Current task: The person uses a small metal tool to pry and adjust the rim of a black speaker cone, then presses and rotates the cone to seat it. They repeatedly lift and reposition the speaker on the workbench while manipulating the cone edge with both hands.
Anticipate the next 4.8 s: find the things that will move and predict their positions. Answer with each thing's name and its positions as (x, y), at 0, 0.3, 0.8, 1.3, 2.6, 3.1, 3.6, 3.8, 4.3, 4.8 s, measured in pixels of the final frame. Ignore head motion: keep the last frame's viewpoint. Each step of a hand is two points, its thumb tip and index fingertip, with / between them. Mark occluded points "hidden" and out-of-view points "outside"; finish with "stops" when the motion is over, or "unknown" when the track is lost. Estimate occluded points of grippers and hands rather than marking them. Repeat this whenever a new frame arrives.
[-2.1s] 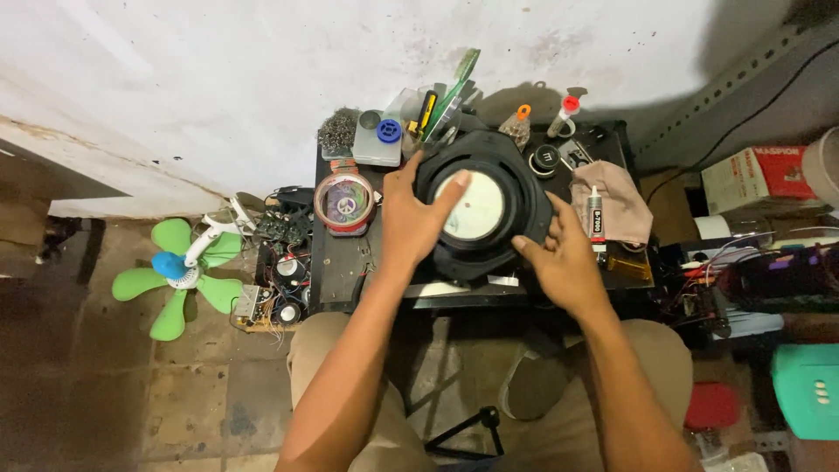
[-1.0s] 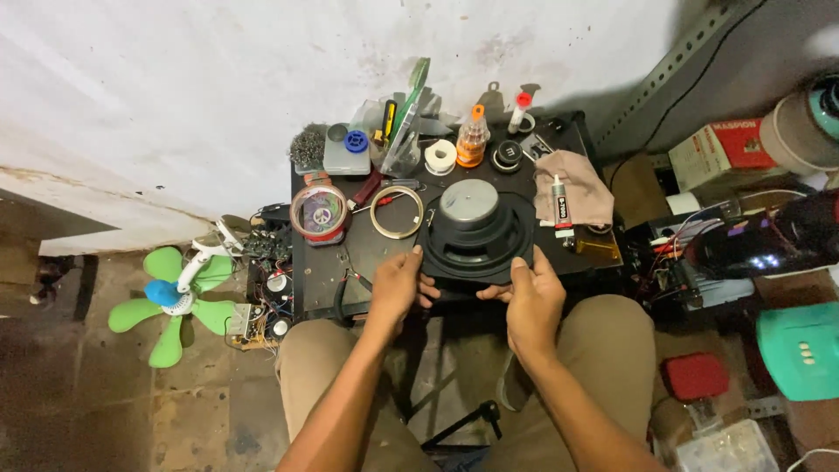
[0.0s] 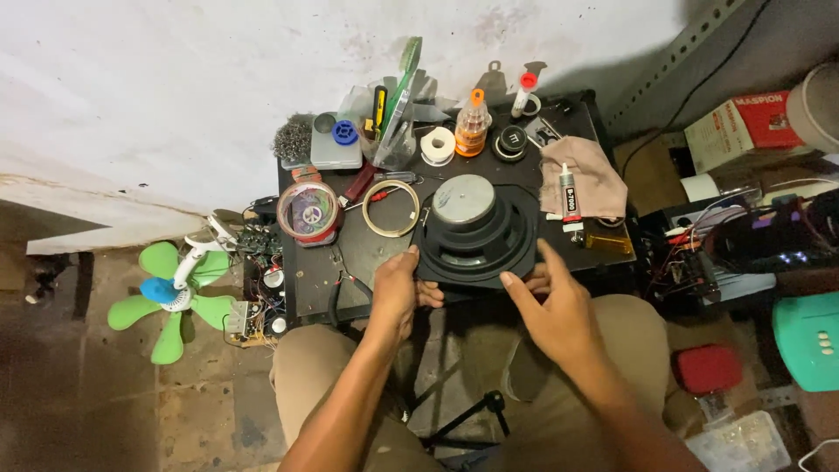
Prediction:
left hand: (415, 250)/(422, 258) (416, 249)/(425, 257) (416, 250)/(430, 258) (414, 249)/(432, 261) (412, 248)/(427, 258) (410, 248)/(424, 255) (409, 250)/(424, 260) (410, 250)/(424, 257) (397, 242)/(419, 254) (391, 232)/(416, 254)
right hand: (509, 277)/(544, 245) (465, 302)/(465, 258) (448, 319)/(447, 253) (448, 320)/(446, 251) (443, 318)/(448, 254) (448, 318)/(448, 254) (448, 298)/(436, 253) (467, 247)/(471, 171) (446, 253)/(467, 172) (447, 246)/(485, 175)

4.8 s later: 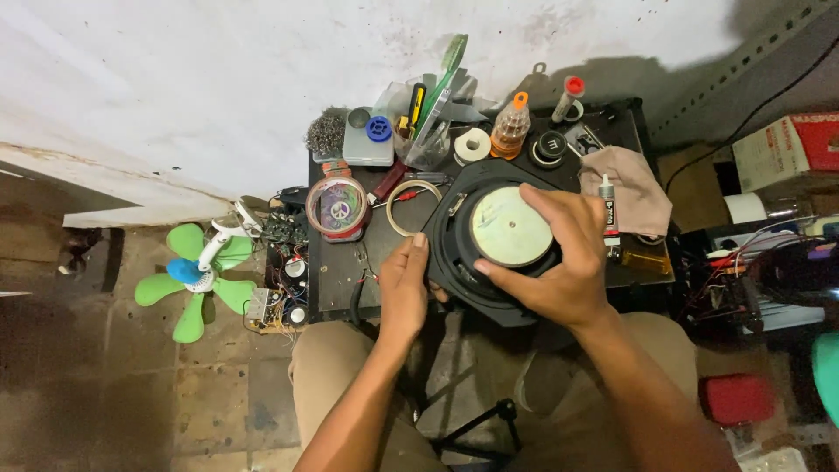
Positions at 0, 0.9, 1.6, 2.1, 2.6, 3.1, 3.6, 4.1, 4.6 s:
black speaker driver with silver magnet: (502, 239) (516, 231) (520, 232) (528, 225) (525, 222) (525, 230) (532, 243) (529, 241) (526, 240)
left hand: (419, 236)/(444, 260) (490, 280)/(479, 266) (468, 275)/(478, 269) (459, 260)/(422, 210) (450, 255)/(420, 213) (452, 250)/(432, 216) (466, 255)/(447, 221) stops
right hand: (478, 257)/(526, 186) (489, 243)/(540, 185) (492, 242)/(543, 186) (498, 245)/(560, 190) (486, 249)/(557, 198) (500, 225)/(564, 190) (511, 220)/(573, 188) (505, 217)/(567, 187) (500, 213)/(563, 188)

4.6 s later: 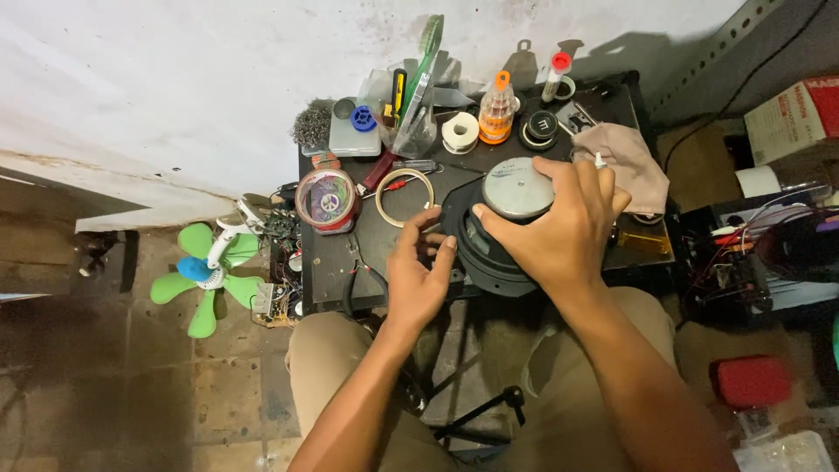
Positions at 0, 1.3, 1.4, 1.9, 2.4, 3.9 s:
black speaker driver with silver magnet: (509, 223) (485, 197) (485, 196) (491, 199) (511, 205) (487, 227)
left hand: (447, 240)/(437, 210) (460, 274)/(436, 213) (461, 274)/(438, 214) (465, 272)/(443, 217) (496, 262)/(457, 212) (427, 230)/(424, 221)
right hand: (480, 196)/(540, 167) (431, 220)/(484, 187) (430, 221)/(484, 186) (440, 218)/(494, 180) (476, 207)/(534, 166) (454, 217)/(497, 174)

